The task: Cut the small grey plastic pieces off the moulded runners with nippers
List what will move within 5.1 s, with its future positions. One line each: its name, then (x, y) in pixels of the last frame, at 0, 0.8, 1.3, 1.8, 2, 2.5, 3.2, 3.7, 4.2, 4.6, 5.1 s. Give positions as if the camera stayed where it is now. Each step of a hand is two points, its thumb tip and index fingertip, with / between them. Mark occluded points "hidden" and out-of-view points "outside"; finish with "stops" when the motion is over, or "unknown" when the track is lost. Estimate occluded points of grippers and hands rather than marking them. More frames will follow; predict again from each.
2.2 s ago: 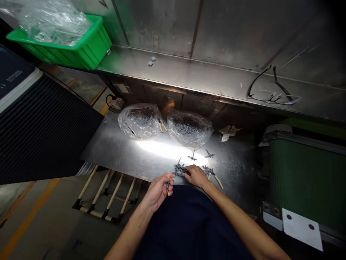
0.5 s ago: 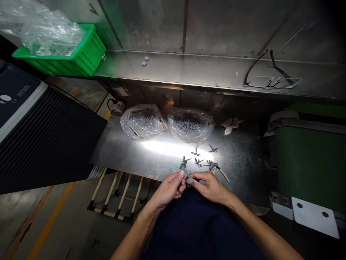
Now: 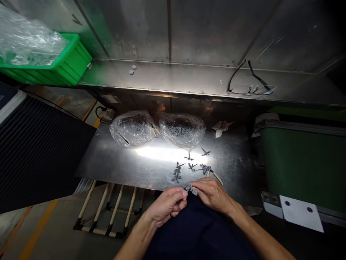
handful of small grey plastic pieces: hidden (173, 184) (174, 189) hidden hidden hidden (166, 192) (168, 188) (169, 189) stops
small dark grey runner: (192, 167) (192, 166) (192, 168) (188, 177) (188, 181) (201, 159) (198, 158) (198, 158) (198, 158) (198, 158) hidden
small dark grey runner: (190, 188) (199, 158) (199, 158) (199, 158) (199, 158) hidden hidden hidden hidden hidden hidden
small dark grey runner: (178, 167) (178, 167) (178, 167) (178, 167) (178, 167) (178, 167) (179, 164) (181, 167) (178, 175) (186, 168) hidden
left hand: (188, 193)/(184, 201) (174, 180)/(180, 177) (171, 182)/(184, 179) (188, 183)/(188, 192) (187, 190)/(189, 198) (181, 191)/(185, 196) (168, 185)/(170, 188) (171, 182)/(174, 177) (180, 178)/(183, 187) (183, 181)/(183, 191) (174, 185)/(178, 182)
right hand: (193, 188)/(189, 191) (191, 169)/(193, 165) (189, 169)/(191, 168) (191, 179)/(190, 180) (192, 182)/(190, 183) (198, 162)/(198, 161) (179, 165)/(179, 160) (182, 168)/(183, 166) (181, 176)/(183, 177) (189, 168)/(190, 167) (183, 161)/(184, 157)

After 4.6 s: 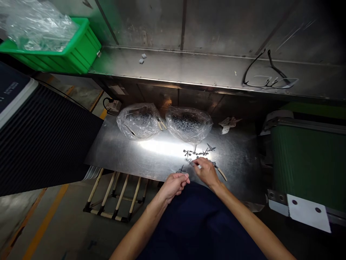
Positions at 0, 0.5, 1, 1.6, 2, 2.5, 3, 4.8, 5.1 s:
small dark grey runner: (187, 152) (188, 153) (182, 162) (180, 157) hidden hidden hidden hidden hidden
small dark grey runner: (181, 170) (181, 170) (181, 170) (181, 170) (181, 170) (176, 165) (176, 163) hidden hidden
light grey looped runner with tabs: hidden hidden hidden hidden hidden hidden hidden (192, 183) (184, 175)
left hand: (189, 174)/(188, 183) (180, 177)/(183, 174) (174, 167)/(180, 172) (173, 165)/(175, 172) (169, 171)/(173, 175) (171, 171)/(175, 176) (176, 172)/(178, 179) (148, 114)/(151, 114) (167, 162)/(177, 150)
right hand: (194, 162)/(196, 161) (188, 155)/(189, 152) (182, 163)/(182, 162) (182, 159)/(183, 157) (184, 166)/(184, 162) (178, 166)/(178, 165) (182, 159)/(183, 158) (195, 179)/(190, 179) (188, 171)/(183, 174)

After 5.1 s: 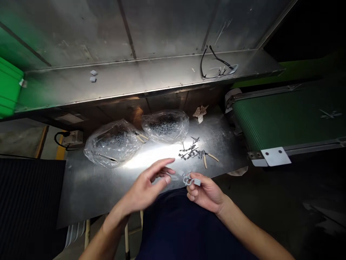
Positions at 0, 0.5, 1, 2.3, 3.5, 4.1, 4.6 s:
cream-handled nippers: (208, 157) (208, 157) (211, 157) (219, 183) (210, 182) (205, 164) (218, 160)
light grey looped runner with tabs: (190, 180) (182, 162) (196, 168) (198, 173) (191, 173) (185, 167) (183, 165)
left hand: (168, 176)/(172, 159) (182, 169)/(177, 169) (197, 173)/(196, 172) (193, 180)/(191, 174) (186, 180)/(182, 174) (165, 175)/(164, 176) (185, 162)/(182, 161)
right hand: (192, 174)/(187, 179) (200, 160)/(200, 157) (207, 157)/(209, 154) (220, 188)/(207, 180) (211, 186)/(200, 182) (202, 167)/(196, 161) (214, 163)/(209, 157)

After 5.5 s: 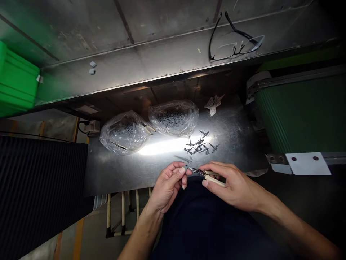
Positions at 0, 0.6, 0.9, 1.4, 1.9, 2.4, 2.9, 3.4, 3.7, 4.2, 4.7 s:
cream-handled nippers: (208, 176) (207, 179) (209, 180) (210, 182) (208, 180) (219, 157) (220, 148) (213, 158) (201, 169) (207, 183) (209, 183)
light grey looped runner with tabs: (185, 163) (187, 165) (188, 168) (189, 168) (188, 167) (194, 159) hidden hidden hidden hidden hidden
light grey looped runner with tabs: hidden hidden hidden hidden hidden hidden hidden (204, 149) (195, 176) (182, 164) (187, 169)
left hand: (185, 168)/(186, 166) (184, 168)/(189, 171) (185, 171)/(190, 171) (185, 172)/(188, 170) (184, 172)/(187, 169) (178, 170)/(180, 165) (185, 171)/(186, 169) (186, 161)/(188, 160) (189, 168)/(190, 164) (179, 171)/(179, 167) (182, 173)/(183, 169)
right hand: (205, 183)/(197, 172) (206, 185)/(196, 173) (208, 185)/(198, 173) (208, 186)/(198, 173) (207, 184)/(197, 173) (214, 158)/(212, 154) (217, 143)/(219, 142) (202, 153)/(202, 147) (187, 167)/(187, 159) (204, 189)/(192, 174) (201, 187)/(187, 172)

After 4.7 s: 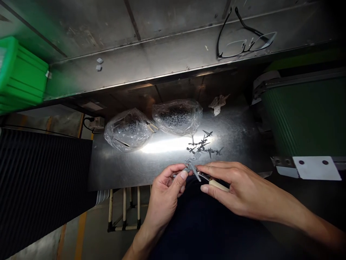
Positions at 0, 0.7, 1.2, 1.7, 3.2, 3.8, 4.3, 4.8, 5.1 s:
cream-handled nippers: (212, 183) (212, 184) (211, 183) (206, 182) (227, 167) (204, 175) (208, 179) (208, 178) (207, 176)
light grey looped runner with tabs: (191, 168) (192, 167) (193, 168) (190, 169) (189, 150) (189, 160) (195, 165) (195, 164) (193, 163)
left hand: (186, 171)/(186, 167) (185, 171)/(186, 166) (187, 172)/(188, 167) (182, 172)/(184, 167) (190, 144)/(188, 144) (184, 163)/(184, 160) (189, 169)/(189, 165) (191, 167)/(190, 165) (189, 166)/(187, 164)
right hand: (204, 186)/(191, 170) (204, 186)/(195, 178) (204, 187)/(197, 181) (201, 185)/(194, 183) (220, 169)/(214, 162) (200, 182)/(199, 182) (203, 185)/(199, 184) (203, 182)/(200, 182) (202, 181)/(200, 182)

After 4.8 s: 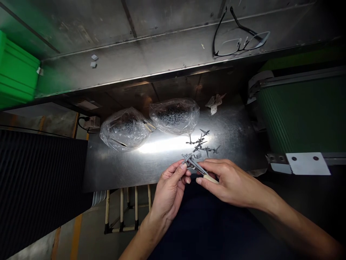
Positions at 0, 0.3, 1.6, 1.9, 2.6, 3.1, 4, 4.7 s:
cream-handled nippers: (204, 175) (203, 173) (224, 159) (224, 163) (204, 168) (205, 170) (208, 172) (213, 174)
light grey looped runner with tabs: (192, 162) (190, 160) (177, 147) (178, 145) (189, 155) (191, 159) (194, 160) (197, 162)
left hand: (188, 164)/(187, 163) (186, 164)/(184, 162) (179, 146)/(178, 146) (181, 141)/(180, 141) (184, 156)/(187, 156) (186, 159)/(189, 159) (187, 161)/(191, 161) (189, 163)/(194, 164)
right hand: (200, 179)/(197, 179) (199, 178)/(197, 179) (215, 160)/(211, 153) (217, 163)/(212, 157) (198, 171)/(197, 172) (200, 175)/(195, 172) (203, 178)/(200, 181) (206, 183)/(199, 183)

